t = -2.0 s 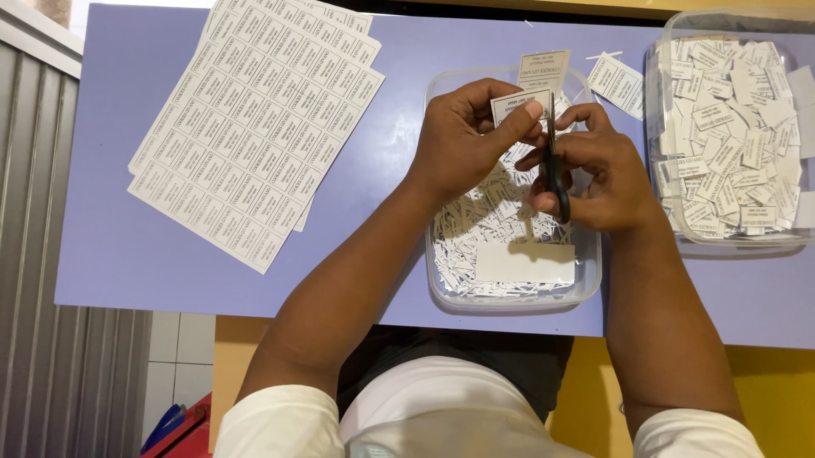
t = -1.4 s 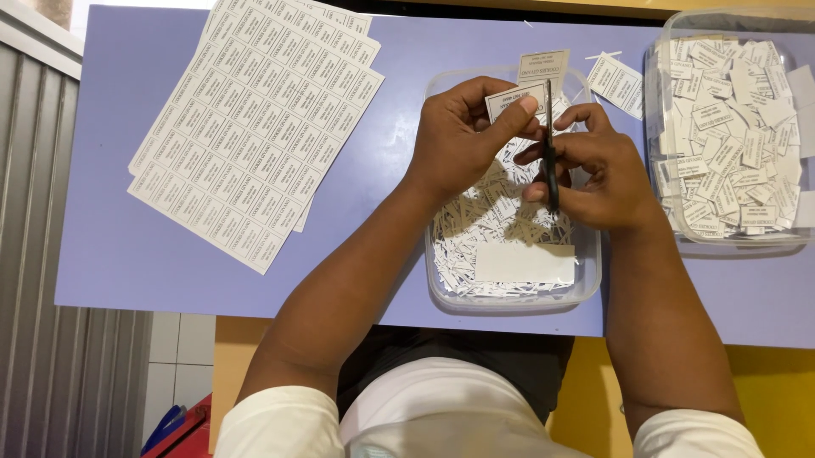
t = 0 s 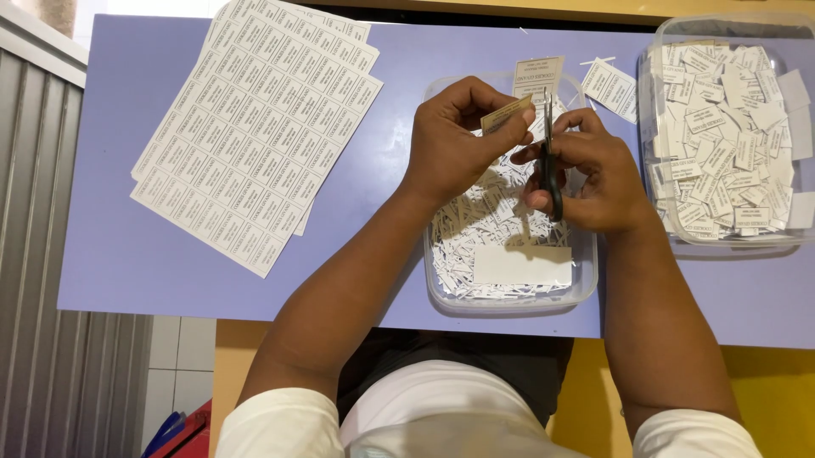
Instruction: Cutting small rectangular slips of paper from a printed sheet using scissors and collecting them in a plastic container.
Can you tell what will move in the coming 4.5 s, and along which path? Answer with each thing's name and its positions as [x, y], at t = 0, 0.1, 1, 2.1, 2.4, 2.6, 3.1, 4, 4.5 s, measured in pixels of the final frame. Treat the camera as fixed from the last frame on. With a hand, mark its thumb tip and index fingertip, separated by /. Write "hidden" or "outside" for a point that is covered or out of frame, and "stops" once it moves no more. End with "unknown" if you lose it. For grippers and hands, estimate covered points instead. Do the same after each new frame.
small printed paper slip: [507, 113] [509, 114] [522, 92] [530, 96] [526, 94] [524, 98] [536, 116] [515, 97] [511, 108]
left hand: [529, 117]/[510, 120] [531, 118]/[509, 116] [526, 113]/[523, 100] [530, 115]/[526, 96] [526, 113]/[521, 98] [525, 109]/[520, 111] [531, 116]/[528, 123] [525, 111]/[521, 96] [528, 112]/[526, 112]

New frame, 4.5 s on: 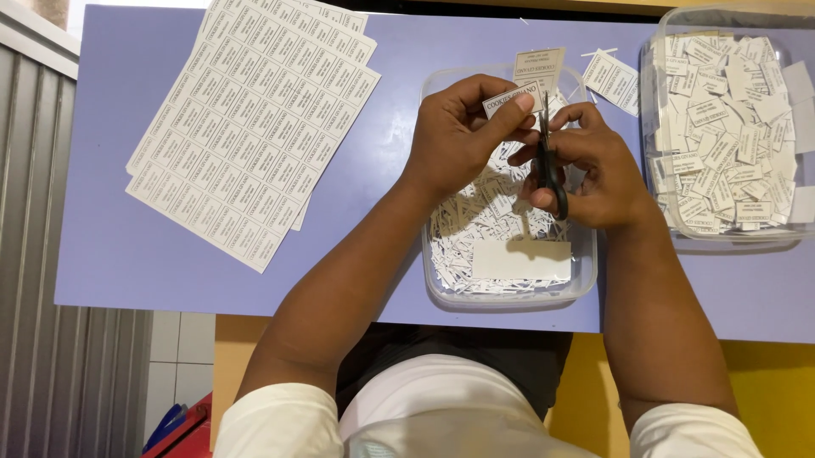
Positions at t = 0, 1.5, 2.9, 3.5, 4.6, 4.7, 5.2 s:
small printed paper slip: [511, 100] [516, 113] [515, 112] [514, 112] [510, 107] [509, 107] [527, 96]
right hand: [528, 200]/[527, 185] [530, 201]/[531, 187] [533, 209]/[530, 190] [532, 209]/[530, 190] [526, 203]/[523, 174] [526, 203]/[527, 176] [523, 196]/[521, 167]

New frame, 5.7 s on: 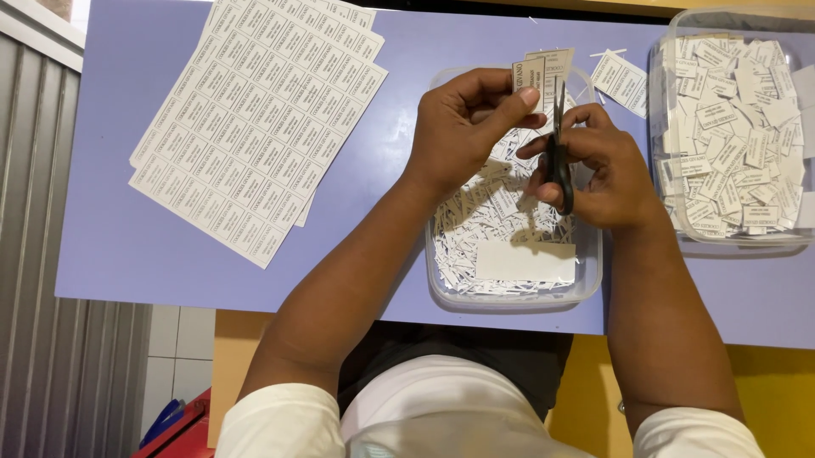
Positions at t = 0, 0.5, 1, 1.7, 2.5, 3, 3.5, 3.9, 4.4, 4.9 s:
small printed paper slip: [528, 83] [532, 86] [538, 93] [536, 95] [542, 102] [540, 101] [538, 99] [537, 99] [542, 109] [529, 93]
left hand: [533, 99]/[525, 95] [538, 108]/[530, 82] [544, 117]/[528, 86] [542, 116]/[527, 88] [544, 126]/[530, 97] [544, 123]/[527, 97] [542, 122]/[526, 96] [543, 121]/[529, 96] [546, 132]/[533, 104] [529, 99]/[520, 93]
right hand: [535, 192]/[534, 180] [532, 195]/[532, 185] [533, 196]/[534, 177] [528, 196]/[536, 175] [529, 187]/[535, 160] [535, 198]/[541, 184] [527, 196]/[530, 169] [531, 195]/[531, 165] [527, 191]/[534, 162] [530, 191]/[533, 171]

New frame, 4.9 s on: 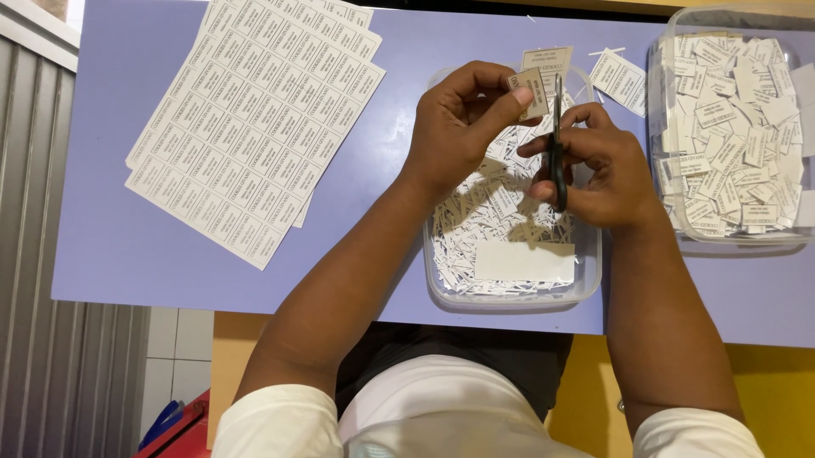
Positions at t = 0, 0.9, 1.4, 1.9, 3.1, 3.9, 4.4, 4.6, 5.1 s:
small printed paper slip: [528, 93] [531, 88] [540, 92] [540, 90] [538, 88] [535, 84] [536, 77] [532, 75] [534, 88]
left hand: [528, 98]/[519, 93] [533, 101]/[526, 67] [538, 105]/[535, 71] [538, 103]/[522, 45] [536, 102]/[523, 52] [532, 97]/[528, 91] [538, 108]/[532, 87] [536, 107]/[529, 72] [540, 102]/[527, 106]

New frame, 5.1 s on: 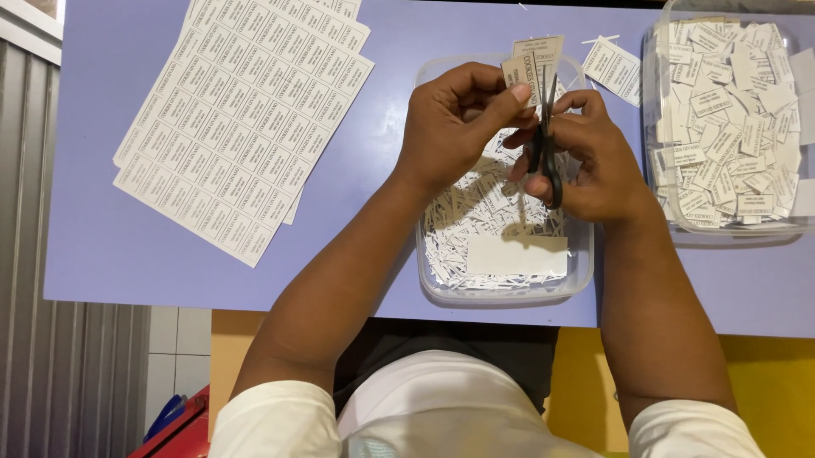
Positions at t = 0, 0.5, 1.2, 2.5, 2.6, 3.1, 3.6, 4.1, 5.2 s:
black-handled scissors: [544, 135] [543, 145] [548, 136] [543, 142] [544, 143] [545, 142] [544, 137] [521, 148] [511, 155]
small printed paper slip: [521, 79] [528, 101] [526, 96] [525, 97] [525, 97] [525, 100] [525, 100] [492, 46] hidden
left hand: [526, 94]/[515, 98] [534, 110]/[517, 123] [530, 106]/[510, 125] [528, 107]/[508, 126] [529, 109]/[510, 128] [532, 111]/[514, 131] [530, 110]/[513, 129] [503, 64]/[502, 72] unknown
right hand: [523, 187]/[516, 171] [524, 191]/[518, 176] [517, 186]/[530, 174] [520, 192]/[528, 179] [519, 193]/[531, 180] [518, 195]/[532, 178] [511, 185]/[525, 168] [505, 186]/[508, 159] [496, 200]/[498, 178]

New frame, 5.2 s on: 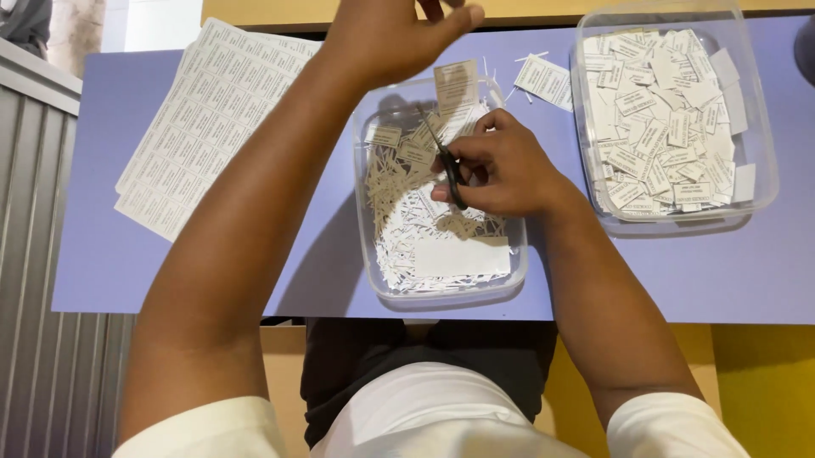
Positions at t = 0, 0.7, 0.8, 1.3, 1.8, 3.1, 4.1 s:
black-handled scissors: [444, 156] [458, 146] [462, 145] [475, 130] [474, 128] [464, 125] [460, 125]
printed paper strip: [456, 87] [445, 112] [445, 118] [443, 117] [438, 85] stops
right hand: [434, 198]/[437, 178] [443, 187]/[442, 161] [444, 182]/[441, 159] [465, 169]/[448, 144] [461, 165]/[446, 141] [445, 157]/[446, 146] [442, 168]/[447, 171]

